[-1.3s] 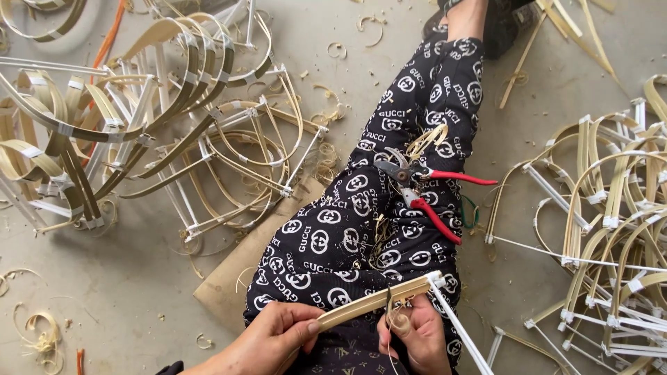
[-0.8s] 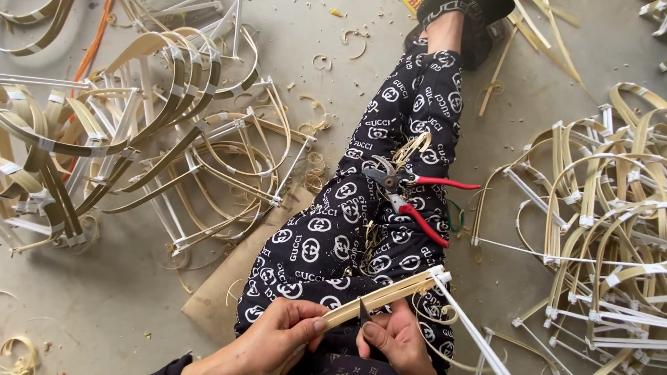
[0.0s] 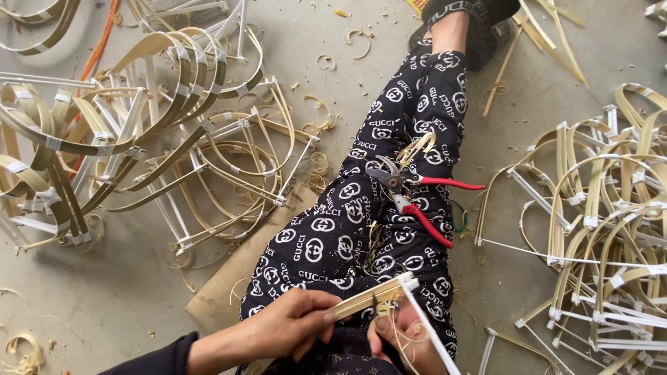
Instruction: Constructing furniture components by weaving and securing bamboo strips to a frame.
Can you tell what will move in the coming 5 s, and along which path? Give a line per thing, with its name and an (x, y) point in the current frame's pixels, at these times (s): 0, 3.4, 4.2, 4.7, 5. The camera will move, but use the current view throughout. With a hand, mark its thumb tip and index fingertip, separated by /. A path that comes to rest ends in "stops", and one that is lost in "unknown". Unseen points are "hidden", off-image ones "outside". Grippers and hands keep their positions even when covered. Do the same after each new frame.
U-shaped bamboo frame with white crossbar: (360, 302) hidden (417, 221) (424, 229) (452, 267)
dark-bladed knife with wooden handle: (384, 333) hidden hidden hidden (365, 285)
right hand: (379, 317)/(372, 296) (422, 247)/(409, 249) (389, 264)/(376, 244) (376, 280)/(365, 260) (368, 288)/(368, 262)

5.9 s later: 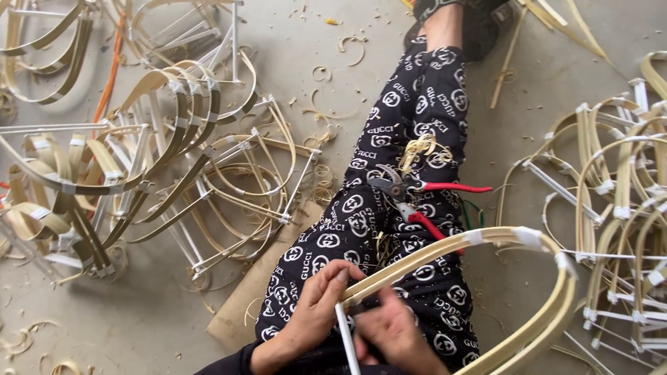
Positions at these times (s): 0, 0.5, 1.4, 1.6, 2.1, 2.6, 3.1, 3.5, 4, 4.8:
U-shaped bamboo frame with white crossbar: (479, 276) (478, 285) (482, 274) (488, 279) (449, 282) (415, 297) (436, 292) (394, 305) (428, 291) (399, 315)
dark-bladed knife with wooden handle: (360, 323) (369, 329) (371, 333) (370, 335) (381, 336) (395, 336) (377, 342) (385, 340) (375, 343) (382, 351)
left hand: (344, 274)/(358, 280) (339, 283)/(353, 291) (355, 289)/(376, 288) (361, 288)/(380, 292) (335, 304)/(354, 305) (311, 331)/(330, 327) (339, 325)/(352, 333) (300, 357)/(315, 363) (337, 333)/(353, 336) (288, 369)/(304, 371)
right hand: (368, 312)/(371, 272) (375, 314)/(375, 278) (371, 326)/(374, 283) (369, 331)/(376, 281) (381, 320)/(378, 297) (395, 315)/(387, 305) (377, 333)/(373, 307) (387, 330)/(383, 313) (371, 332)/(369, 299) (381, 338)/(371, 328)

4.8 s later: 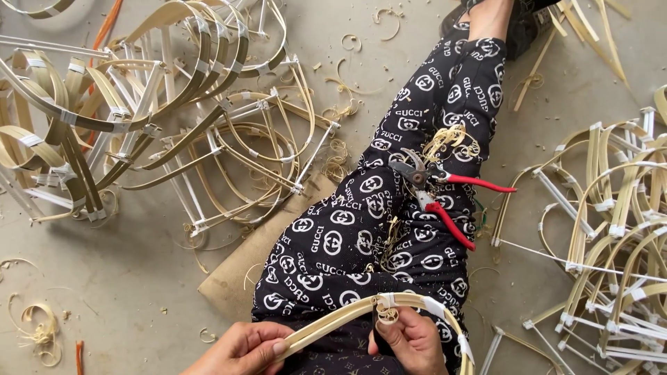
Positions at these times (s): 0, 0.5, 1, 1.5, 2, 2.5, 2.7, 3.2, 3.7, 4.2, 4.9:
U-shaped bamboo frame with white crossbar: (401, 304) (381, 309) (387, 302) (324, 232) (365, 181) (389, 182) (406, 211) (401, 134) (422, 260) (406, 234) (461, 276)
dark-bladed knife with wooden handle: (380, 337) (372, 313) (384, 302) (443, 219) (452, 270) (442, 277) (435, 308) (426, 296) (453, 265) (438, 330) (374, 319)
left hand: (285, 344)/(298, 347) (323, 314)/(344, 309) (355, 285)/(367, 289) (349, 256)/(363, 230) (350, 234)/(389, 275) (336, 192)/(372, 211) (348, 173)/(358, 160) (351, 165)/(353, 160) (340, 229)/(356, 239) (354, 239)/(369, 225) (368, 248)/(384, 252)
right hand: (381, 324)/(371, 313) (368, 296)/(356, 290) (368, 310)/(384, 267) (421, 217)/(432, 190) (441, 210)/(414, 189) (440, 231)/(417, 233) (426, 250)/(404, 260) (428, 257)/(397, 241) (445, 224)/(435, 252) (428, 267)/(401, 263) (371, 299)/(366, 263)

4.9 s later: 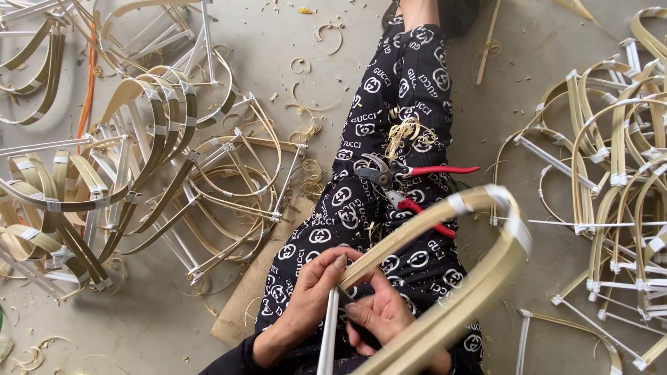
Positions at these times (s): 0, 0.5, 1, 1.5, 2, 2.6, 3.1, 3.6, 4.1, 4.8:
U-shaped bamboo frame with white crossbar: (438, 266) (450, 274) (448, 283) (459, 273) (470, 266) (478, 271) (432, 280) (420, 283) (386, 301) (384, 297)
dark-bladed knife with wooden handle: (363, 328) (372, 333) (415, 313) (395, 319) (367, 332) (360, 341) (398, 324) (369, 336) stops
left hand: (341, 260)/(361, 259) (331, 267)/(347, 268) (322, 285)/(338, 286) (330, 285)/(347, 288) (327, 291)/(343, 290) (336, 290)/(354, 295) (310, 307)/(327, 304) (333, 326)/(350, 329) (297, 366)/(312, 364) (302, 359)/(317, 357)
right hand: (353, 309)/(348, 274) (365, 300)/(361, 266) (397, 289)/(390, 272) (384, 303)/(373, 282) (365, 319)/(361, 287) (359, 331)/(352, 288) (388, 302)/(382, 286) (367, 322)/(369, 303) (376, 321)/(369, 306) (363, 324)/(356, 313)

